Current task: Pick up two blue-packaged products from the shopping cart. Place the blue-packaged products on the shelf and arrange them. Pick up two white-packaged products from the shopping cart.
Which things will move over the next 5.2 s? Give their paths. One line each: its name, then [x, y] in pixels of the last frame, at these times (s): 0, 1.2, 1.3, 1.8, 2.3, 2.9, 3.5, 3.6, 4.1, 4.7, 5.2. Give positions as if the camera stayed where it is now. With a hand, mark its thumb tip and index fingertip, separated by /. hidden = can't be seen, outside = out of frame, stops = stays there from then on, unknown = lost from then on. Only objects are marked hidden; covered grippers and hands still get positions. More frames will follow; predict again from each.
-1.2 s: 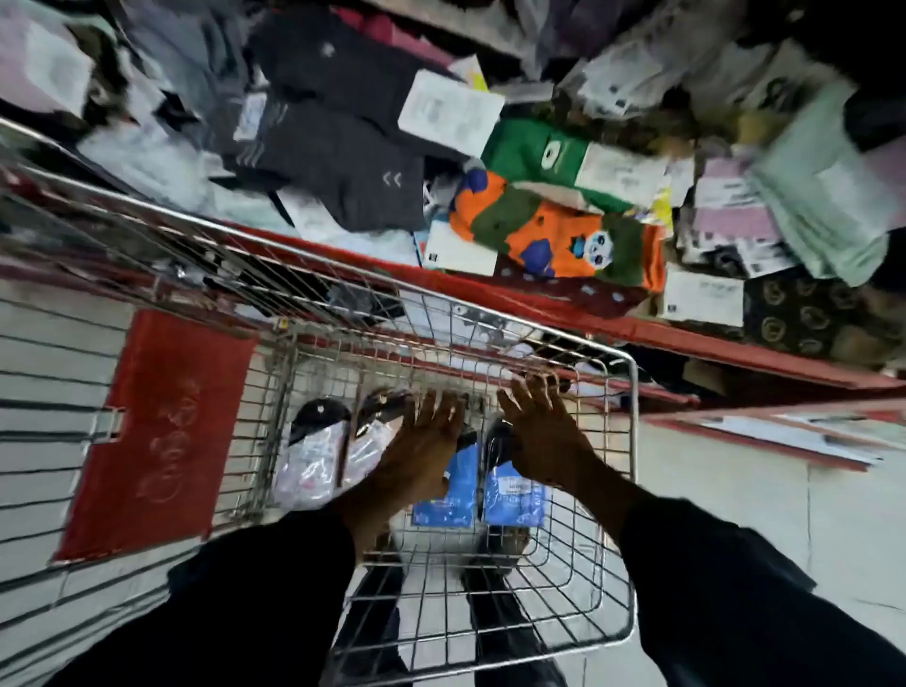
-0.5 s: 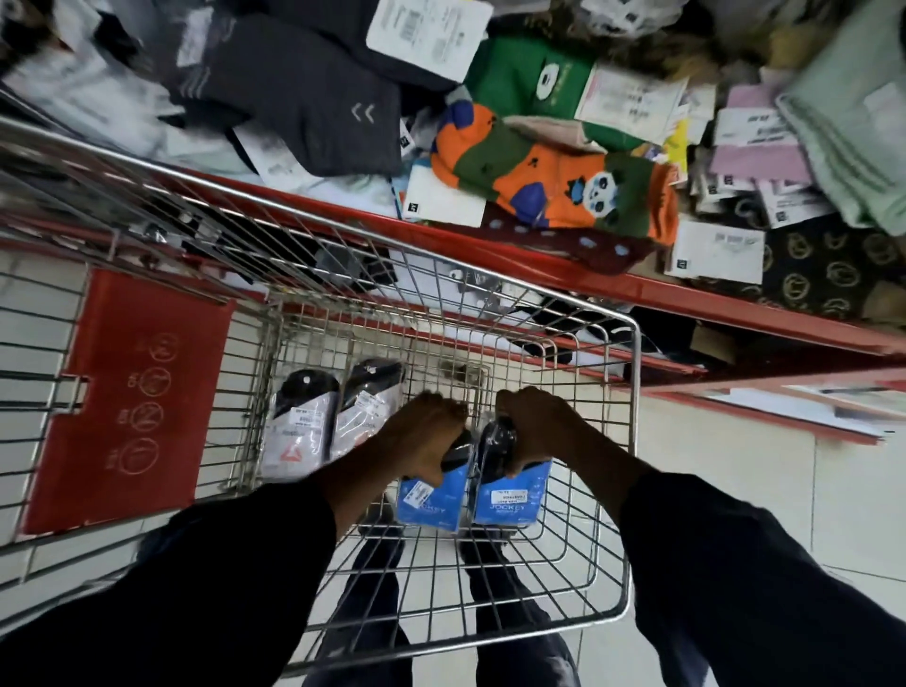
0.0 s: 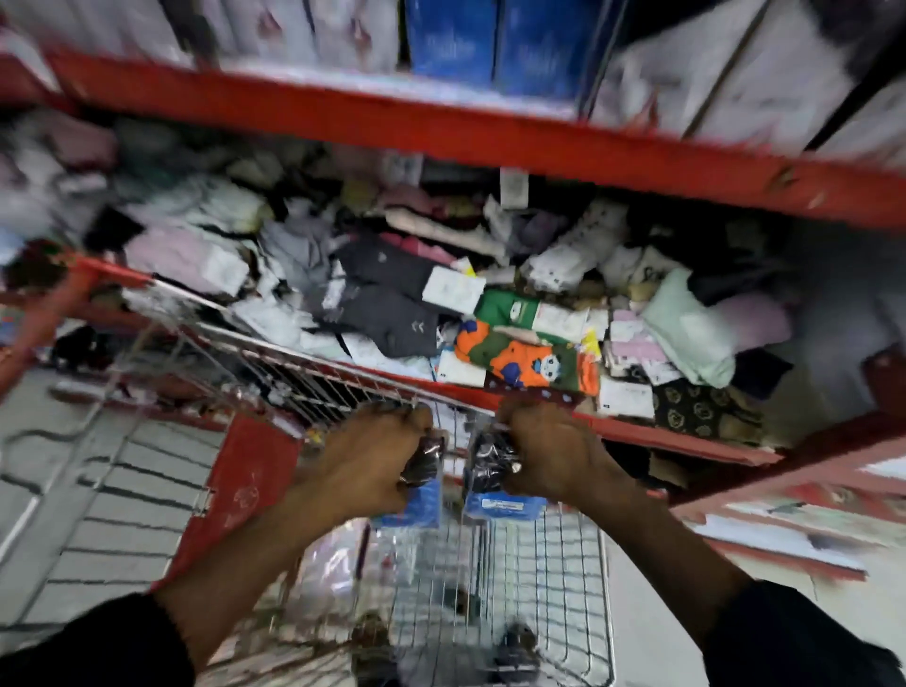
blue and black sock pack: [416, 486] outside outside outside outside stops
blue and black sock pack: [500, 477] outside outside [548, 2] outside stops
white and black Reebok sock pack: [336, 545] [336, 545] [336, 545] [336, 545] [336, 545] [336, 545] [336, 545] [336, 545] [328, 561] [271, 437] outside
white and black Reebok sock pack: [333, 562] [333, 562] [333, 562] [333, 562] [333, 562] [333, 562] [333, 562] [333, 562] [319, 492] [97, 390] hidden
left hand: [400, 483]/[423, 423] outside outside outside outside [334, 428]/[327, 343] [335, 536]/[362, 467] [333, 535]/[364, 476] [330, 553]/[351, 505] [253, 432]/[272, 360] outside
right hand: [500, 472]/[500, 419] outside outside outside outside [412, 403]/[416, 309] [386, 521]/[395, 457] [387, 523]/[396, 461] [378, 537]/[394, 502] [341, 407]/[357, 369] outside

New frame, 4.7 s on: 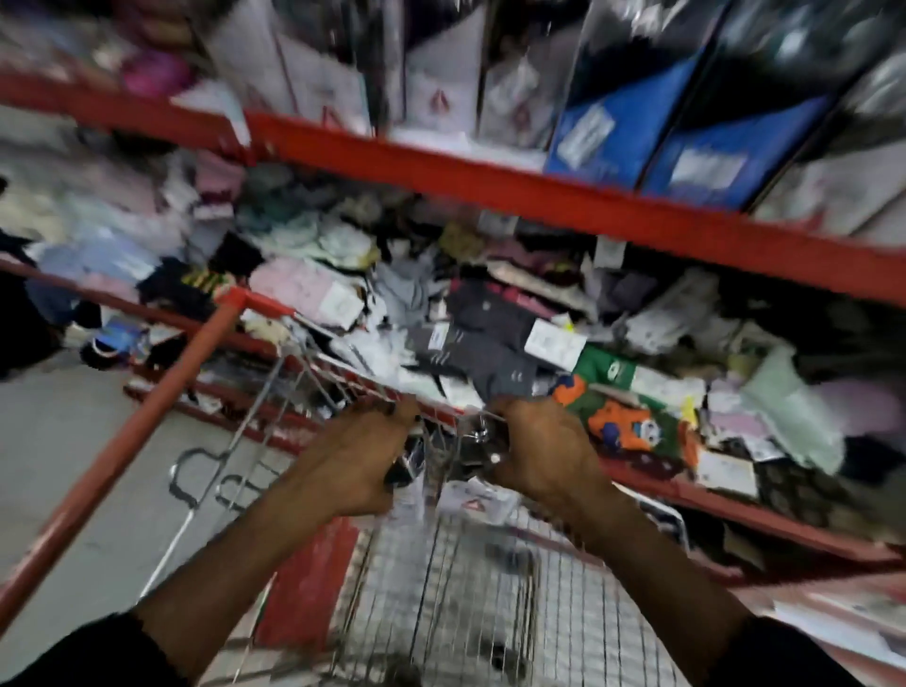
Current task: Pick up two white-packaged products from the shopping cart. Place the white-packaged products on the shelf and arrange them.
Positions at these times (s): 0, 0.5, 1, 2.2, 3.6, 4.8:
white and black Reebok sock pack: [403, 479] [322, 142] outside [416, 54] [414, 35] [414, 35]
white and black Reebok sock pack: [478, 475] [493, 137] outside [512, 73] [520, 71] [520, 71]
left hand: [386, 471]/[409, 403] [310, 139]/[342, 12] outside [428, 63]/outside [490, 28]/outside [498, 73]/outside
right hand: [476, 458]/[487, 421] [508, 117]/[552, 31] outside [504, 41]/outside outside [640, 76]/outside

